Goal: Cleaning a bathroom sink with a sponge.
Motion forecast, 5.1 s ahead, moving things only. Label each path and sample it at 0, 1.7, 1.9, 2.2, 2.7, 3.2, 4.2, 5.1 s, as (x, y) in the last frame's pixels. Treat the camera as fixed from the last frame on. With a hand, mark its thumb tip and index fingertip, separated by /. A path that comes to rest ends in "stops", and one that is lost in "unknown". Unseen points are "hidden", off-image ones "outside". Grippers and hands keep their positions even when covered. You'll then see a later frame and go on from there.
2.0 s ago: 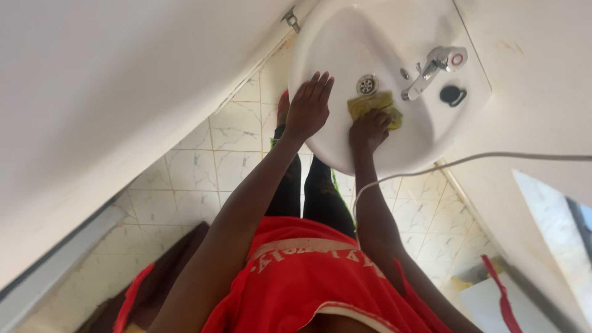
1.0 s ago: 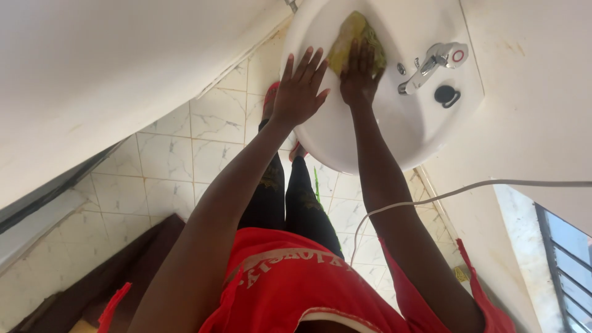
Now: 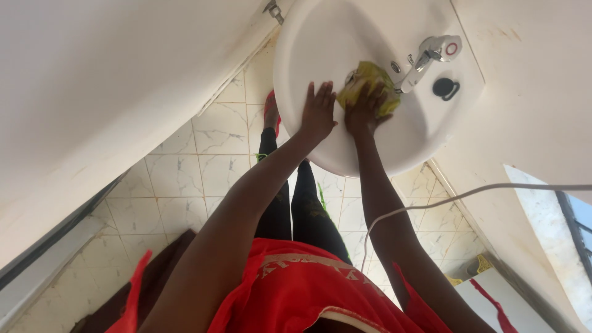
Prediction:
yellow sponge cloth: (368, 89) (337, 95) (361, 135) (396, 147) (397, 91) (384, 90) (382, 77) (395, 71)
left hand: (337, 123)/(332, 92) (311, 85)/(326, 84) (355, 159)/(346, 130) (390, 173)/(385, 143) (383, 108)/(377, 77) (373, 105)/(372, 78) (375, 84)/(375, 76) (397, 94)/(400, 66)
right hand: (348, 102)/(369, 83) (321, 123)/(329, 96) (349, 160)/(352, 137) (395, 163)/(403, 142) (401, 104)/(396, 87) (399, 114)/(394, 90) (377, 109)/(379, 89) (372, 96)/(408, 79)

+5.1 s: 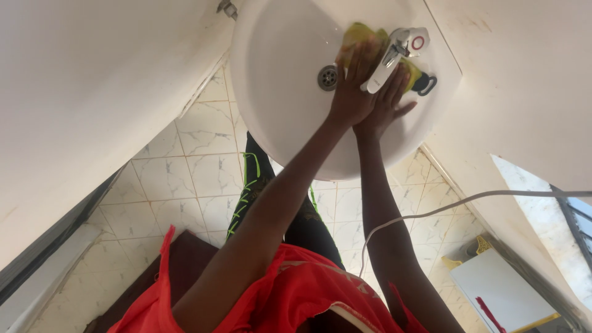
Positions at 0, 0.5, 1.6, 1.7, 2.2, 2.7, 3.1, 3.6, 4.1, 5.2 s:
yellow sponge cloth: (379, 56) (374, 33) (278, 13) (278, 26) (286, 96) (327, 161) (395, 185) (372, 192) (372, 172) (351, 178)
left hand: (383, 79)/(383, 50) (370, 46)/(379, 11) (273, 42)/(257, 37) (271, 56)/(256, 57) (290, 128)/(290, 129) (344, 175)/(354, 182) (376, 177)/(370, 174) (338, 174)/(352, 151) (359, 198)/(377, 178) (373, 184)/(372, 174)
right hand: (360, 83)/(393, 63) (348, 78)/(377, 49) (270, 43)/(264, 7) (266, 54)/(259, 29) (281, 126)/(279, 120) (330, 180)/(327, 178) (395, 194)/(395, 188) (382, 196)/(370, 182) (375, 181)/(359, 160) (346, 175)/(344, 168)

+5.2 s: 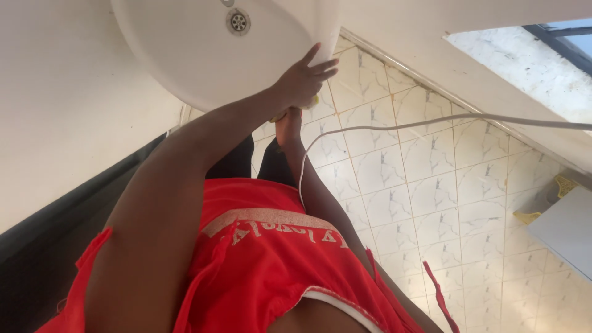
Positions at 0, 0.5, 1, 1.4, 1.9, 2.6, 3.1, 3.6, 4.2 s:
yellow sponge cloth: (297, 105) (327, 56) (318, 6) (333, 16) (359, 45) (271, 130) (206, 138) (292, 83) (230, 118)
left hand: (313, 97)/(310, 87) (305, 67)/(307, 33) (248, 114)/(240, 89) (247, 111)/(239, 88) (243, 109)/(236, 91) (232, 139)/(236, 131) (183, 155)/(203, 146) (207, 129)/(224, 124) (207, 123)/(234, 117)
right hand: (289, 103)/(285, 98) (326, 60)/(323, 50) (303, 26)/(319, 9) (310, 28)/(339, 9) (351, 42)/(347, 39) (283, 105)/(267, 103) (221, 116)/(201, 123) (289, 107)/(291, 84) (234, 132)/(227, 109)

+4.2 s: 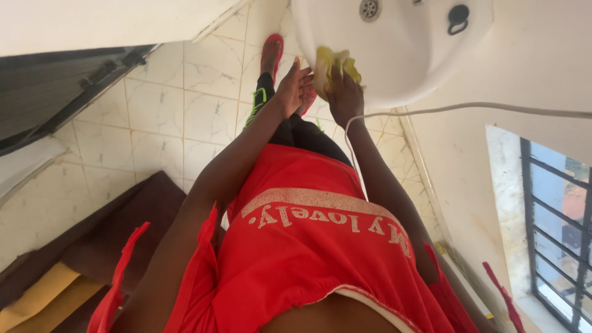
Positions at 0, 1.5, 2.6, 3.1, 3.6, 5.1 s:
yellow sponge cloth: (336, 70) (311, 52) hidden (369, 24) (316, 55) (277, 32)
left hand: (297, 59)/(316, 68) (258, 46)/(283, 51) (243, 37)/(265, 46) (252, 36)/(266, 46) (280, 49)/(278, 63) (286, 73)/(294, 72)
right hand: (329, 87)/(339, 60) (296, 76)/(317, 43) unknown

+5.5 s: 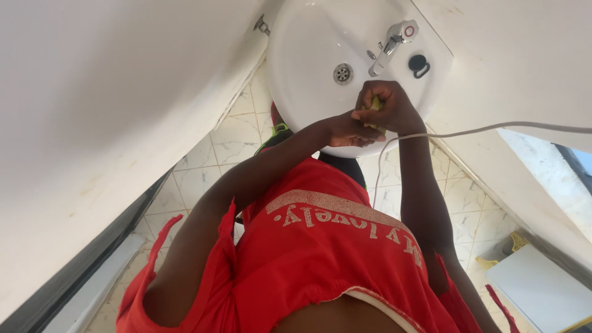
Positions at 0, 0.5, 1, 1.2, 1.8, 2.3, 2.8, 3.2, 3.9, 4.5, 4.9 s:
yellow sponge cloth: (375, 113) (370, 90) (380, 78) (386, 81) (403, 121) (382, 107) (373, 91) (375, 92) (380, 105) (343, 93) (367, 86)
left hand: (379, 140)/(377, 130) (379, 101)/(371, 96) (382, 83)/(376, 81) (386, 84)/(379, 78) (394, 140)/(386, 148) (391, 126)/(386, 121) (379, 98)/(373, 94) (377, 92)/(370, 92) (362, 118)/(365, 96) (339, 74)/(338, 80) (369, 77)/(368, 75)
right hand: (355, 117)/(372, 109) (371, 73)/(382, 78) (390, 62)/(399, 69) (396, 63)/(405, 71) (463, 89)/(400, 81) (388, 62)/(386, 79) (399, 50)/(387, 66) (405, 51)/(391, 67) (415, 83)/(404, 88) (352, 111)/(355, 95) (356, 107)/(386, 71)

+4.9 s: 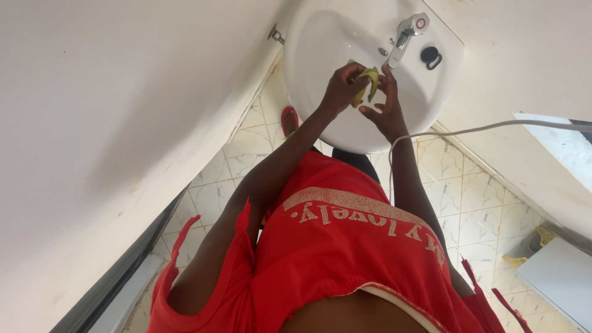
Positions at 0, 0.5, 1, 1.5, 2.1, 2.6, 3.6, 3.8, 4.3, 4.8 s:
yellow sponge cloth: (366, 86) (380, 92) (385, 77) outside outside outside outside outside (411, 90) (394, 69)
left hand: (367, 77)/(365, 75) (367, 89)/(366, 81) (374, 80)/(370, 73) outside unknown
right hand: (359, 108)/(383, 69) (393, 98)/(397, 88) (408, 73)/(406, 68) outside outside unknown

